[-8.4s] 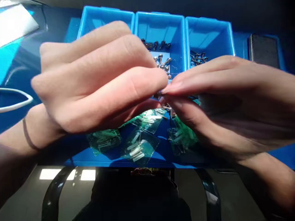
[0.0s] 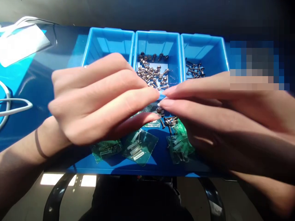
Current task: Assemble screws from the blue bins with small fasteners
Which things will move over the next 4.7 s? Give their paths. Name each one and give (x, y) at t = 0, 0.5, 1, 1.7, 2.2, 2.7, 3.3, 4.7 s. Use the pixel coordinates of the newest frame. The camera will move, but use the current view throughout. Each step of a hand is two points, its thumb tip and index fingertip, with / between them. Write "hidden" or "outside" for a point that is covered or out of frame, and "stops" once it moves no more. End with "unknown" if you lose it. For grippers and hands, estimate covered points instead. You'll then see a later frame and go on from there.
dark metal screw: hidden hidden (161, 103) (160, 108) (161, 108) (171, 68) hidden hidden
left hand: (139, 110)/(148, 82) (149, 123)/(162, 100) (150, 141)/(155, 91) (144, 126)/(154, 100) (144, 118)/(145, 62) (125, 99)/(133, 73) (113, 56)/(115, 73) (89, 108)/(106, 97)

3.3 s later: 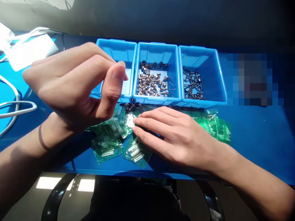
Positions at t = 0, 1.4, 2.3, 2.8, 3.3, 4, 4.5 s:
left hand: (120, 67)/(119, 79) (94, 111)/(111, 101) (118, 102)/(118, 95) unknown
right hand: (143, 136)/(135, 128) (150, 126)/(145, 120) (153, 126)/(148, 120) (154, 127)/(150, 119) (157, 126)/(153, 119) (168, 118)/(155, 106) (164, 100)/(163, 124)

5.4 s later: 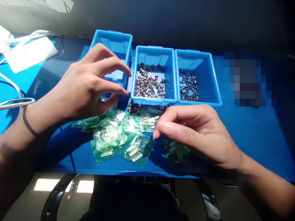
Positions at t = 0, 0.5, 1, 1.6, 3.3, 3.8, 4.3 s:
empty blue plastic bin: (111, 58) (108, 59) (116, 66) stops
left hand: (121, 94)/(125, 93) (128, 109)/(128, 107) (126, 106)/(130, 79) (127, 104)/(139, 93) (127, 106)/(134, 95) (128, 102)/(137, 91) (149, 125)/(152, 83)
right hand: (155, 128)/(157, 140) (168, 112)/(163, 123) (175, 91)/(186, 90) (172, 106)/(190, 108) (157, 126)/(145, 120) (160, 120)/(152, 117) (165, 115)/(152, 115)

